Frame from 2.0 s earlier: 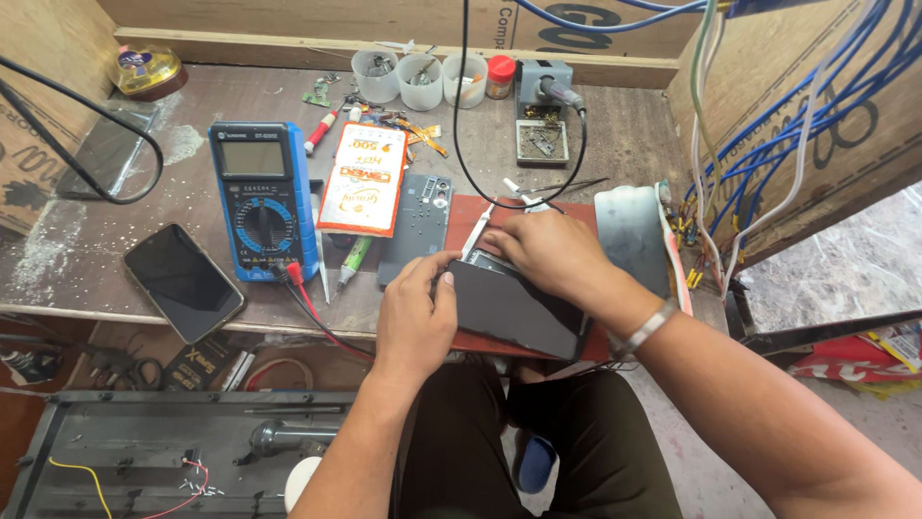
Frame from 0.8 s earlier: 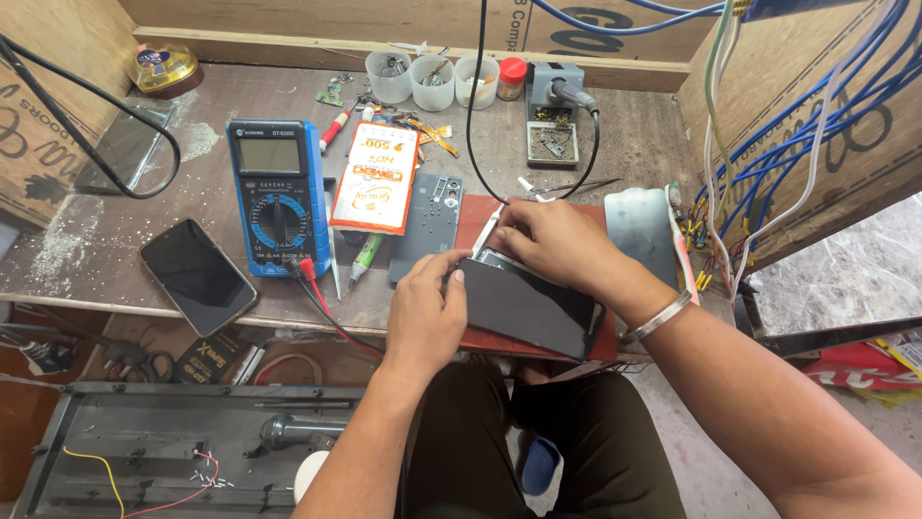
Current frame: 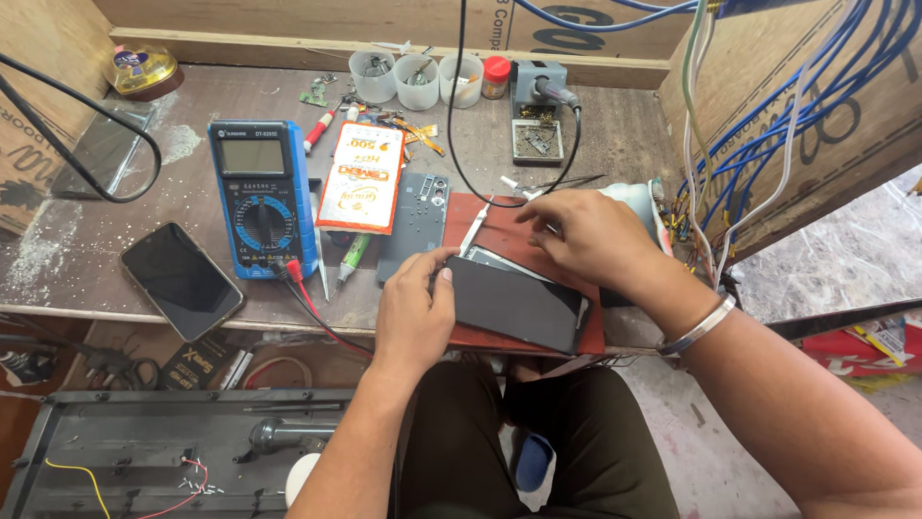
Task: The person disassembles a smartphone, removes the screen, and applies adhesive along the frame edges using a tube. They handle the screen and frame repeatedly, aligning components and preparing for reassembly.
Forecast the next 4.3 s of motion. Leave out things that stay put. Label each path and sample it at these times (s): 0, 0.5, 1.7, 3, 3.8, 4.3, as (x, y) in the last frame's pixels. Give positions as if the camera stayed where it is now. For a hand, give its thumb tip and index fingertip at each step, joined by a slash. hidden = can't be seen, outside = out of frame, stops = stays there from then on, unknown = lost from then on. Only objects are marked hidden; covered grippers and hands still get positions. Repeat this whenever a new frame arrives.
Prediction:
black phone screen panel: (513, 304) (508, 306) (517, 287) (519, 285) (524, 285) (527, 284)
open phone frame: (520, 293) (520, 293) (524, 307) (536, 305) stops
left hand: (442, 273)/(455, 252) (437, 273)/(448, 252) (461, 267)/(476, 254) (480, 290)/(469, 275) (484, 290)/(473, 273) (478, 284)/(478, 269)
right hand: (535, 243)/(529, 226) (576, 238)/(571, 230) (579, 320)/(586, 236) (555, 330)/(549, 319) (537, 367)/(501, 349) (510, 360)/(500, 335)

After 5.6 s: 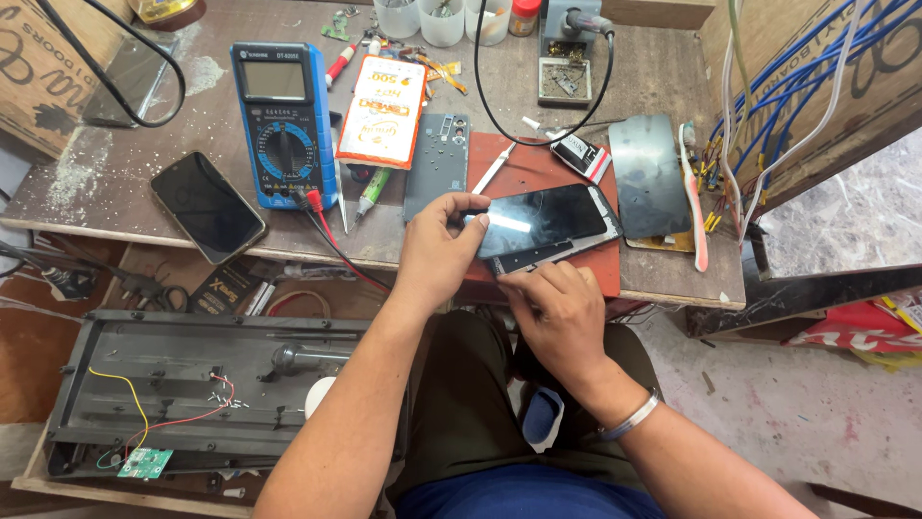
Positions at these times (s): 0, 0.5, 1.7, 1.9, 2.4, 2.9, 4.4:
black phone screen panel: (539, 221) (537, 223) (531, 228) (532, 229) (525, 223) (525, 216) (506, 205)
open phone frame: (552, 238) (552, 240) (545, 244) (543, 244) (538, 240) (534, 230) (520, 223)
left hand: (485, 220)/(485, 206) (484, 219)/(484, 206) (478, 223)/(480, 208) (474, 225)/(476, 212) (471, 219)/(473, 206) (469, 210)/(472, 198) (464, 200)/(468, 186)
right hand: (502, 286)/(504, 281) (506, 288)/(500, 277) (507, 295)/(491, 280) (507, 297)/(487, 277) (499, 288)/(486, 272) (498, 277)/(479, 258) (471, 251)/(483, 245)

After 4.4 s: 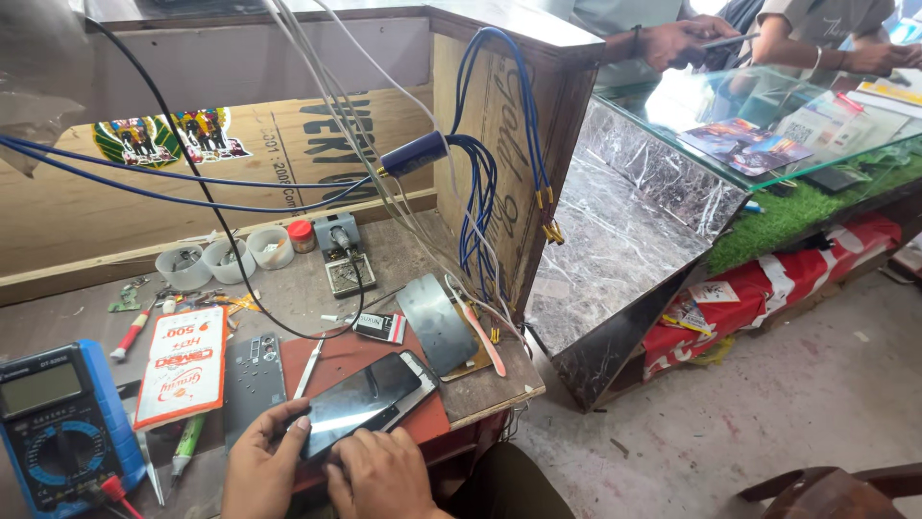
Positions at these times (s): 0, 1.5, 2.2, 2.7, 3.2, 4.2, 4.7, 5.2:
black phone screen panel: (356, 402) (353, 396) (365, 399) (355, 398) (355, 417) stops
left hand: (308, 418)/(309, 400) (307, 400)/(307, 379) (328, 404)/(330, 387) (309, 412)/(313, 392) (312, 442)/(311, 416) (315, 448)/(313, 428) stops
right hand: (330, 475)/(341, 462) (597, 460)/(601, 488) outside (367, 507)/(353, 456) (337, 487)/(341, 482) (362, 495)/(352, 485) (363, 496)/(357, 484) (381, 471)/(384, 465)

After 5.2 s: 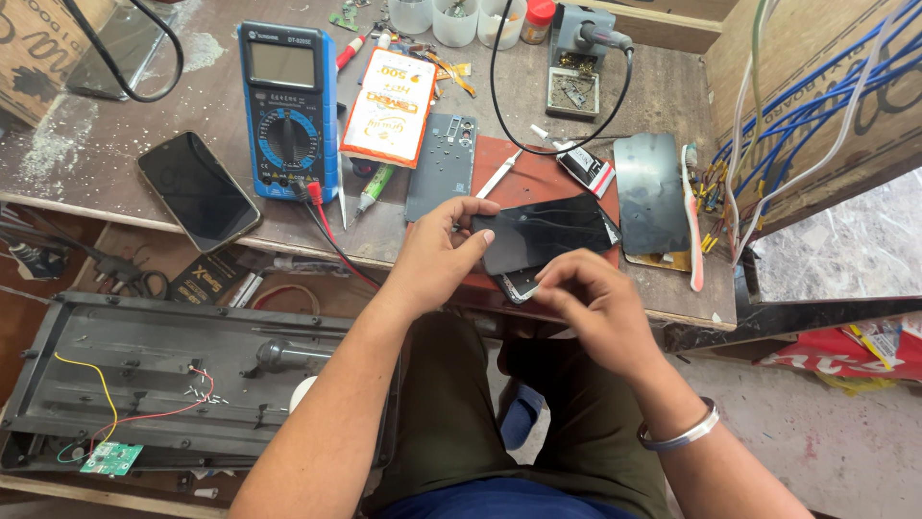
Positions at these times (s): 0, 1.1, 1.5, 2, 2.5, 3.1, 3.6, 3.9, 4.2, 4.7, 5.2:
black phone screen panel: (540, 234) (551, 250) (552, 269) (531, 265) (540, 269) stops
open phone frame: (553, 249) (558, 283) stops
left hand: (488, 238)/(493, 213) (498, 266)/(502, 252) (529, 289)/(506, 242) (497, 253)/(484, 241) (511, 284)/(477, 249) (523, 337)/(538, 318) (510, 334)/(529, 312) (515, 330)/(531, 313) (514, 330)/(531, 312) (512, 333)/(532, 315) (511, 338)/(551, 311)
right hand: (543, 296)/(548, 291) (628, 306)/(631, 303) (634, 303)/(640, 294) (629, 298)/(632, 289) (633, 297)/(637, 289) (611, 297)/(605, 282) (601, 316)/(585, 302) (583, 346)/(558, 310) (607, 326)/(594, 300) (610, 336)/(599, 304) (637, 322)/(648, 337)

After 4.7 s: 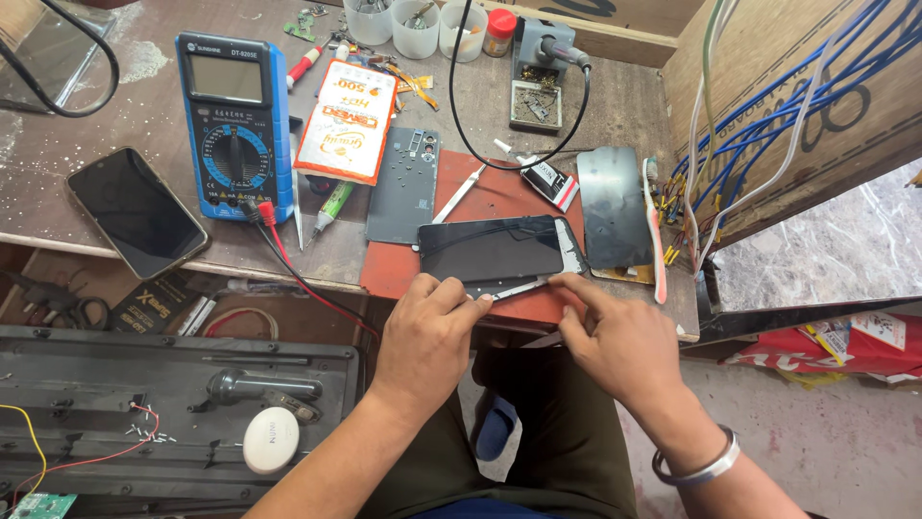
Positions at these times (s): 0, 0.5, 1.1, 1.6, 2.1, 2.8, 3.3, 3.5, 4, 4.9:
pink and white toothbrush: (654, 228) (654, 228) (649, 224) (588, 334) (590, 334) (582, 337) (603, 282) (610, 297) (661, 229) (651, 207)
small white tube cap: (503, 144) (503, 144) (503, 144) (503, 144) (503, 144) (503, 144) (503, 144) (503, 144) (503, 144) (489, 172)
left hand: (467, 315)/(487, 296) (466, 320)/(506, 291) (465, 328)/(494, 298) (466, 323)/(468, 305) (465, 320)/(466, 315) (463, 320)/(463, 317) (460, 320)/(464, 317) (460, 319)/(462, 318) (463, 322)/(459, 312) (433, 302)/(442, 224)
right hand: (568, 316)/(556, 284) (593, 299)/(604, 315) (651, 274)/(663, 255) (620, 373)/(620, 344) (615, 372)/(614, 346) (609, 366)/(611, 338) (614, 304)/(616, 287) (624, 328)/(626, 311) (657, 262)/(667, 245) (521, 191)/(520, 154)

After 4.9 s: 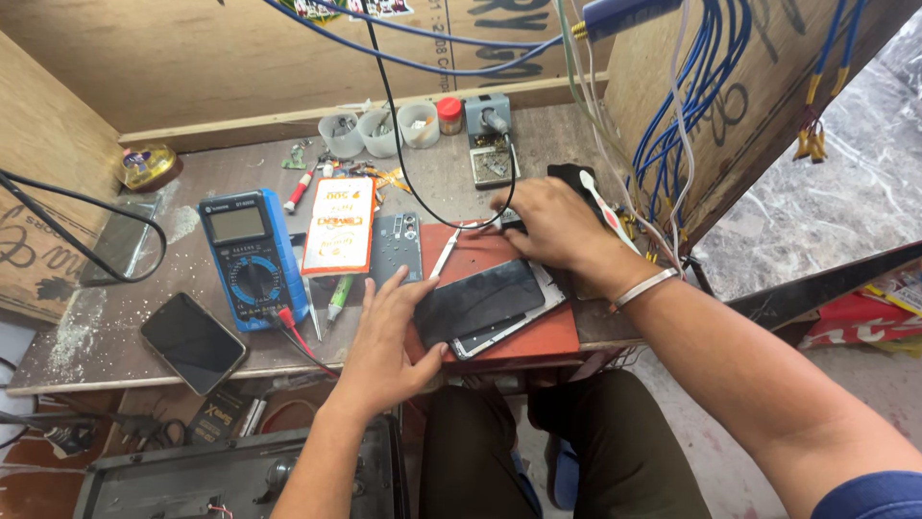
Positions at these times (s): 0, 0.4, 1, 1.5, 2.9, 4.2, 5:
black phone screen panel: (478, 303) (473, 294) (474, 295) (477, 297) (486, 287) stops
black, white and red adhesive tube: (516, 222) (577, 230) (624, 277) (555, 233) (550, 359) (504, 346) (512, 347)
small white tube cap: (468, 223) (532, 221) (591, 252) (524, 232) (521, 245) stops
left hand: (443, 350)/(432, 280) (459, 326)/(406, 244) (461, 328)/(413, 254) (470, 335)/(422, 262) (467, 311)/(453, 256) (464, 298)/(446, 237) (469, 296)/(450, 234)
right hand: (499, 232)/(489, 201) (570, 246)/(570, 219) (605, 265)/(604, 271) (540, 241)/(544, 230) (558, 374)/(558, 347) (509, 347)/(507, 335) (516, 348)/(518, 335)

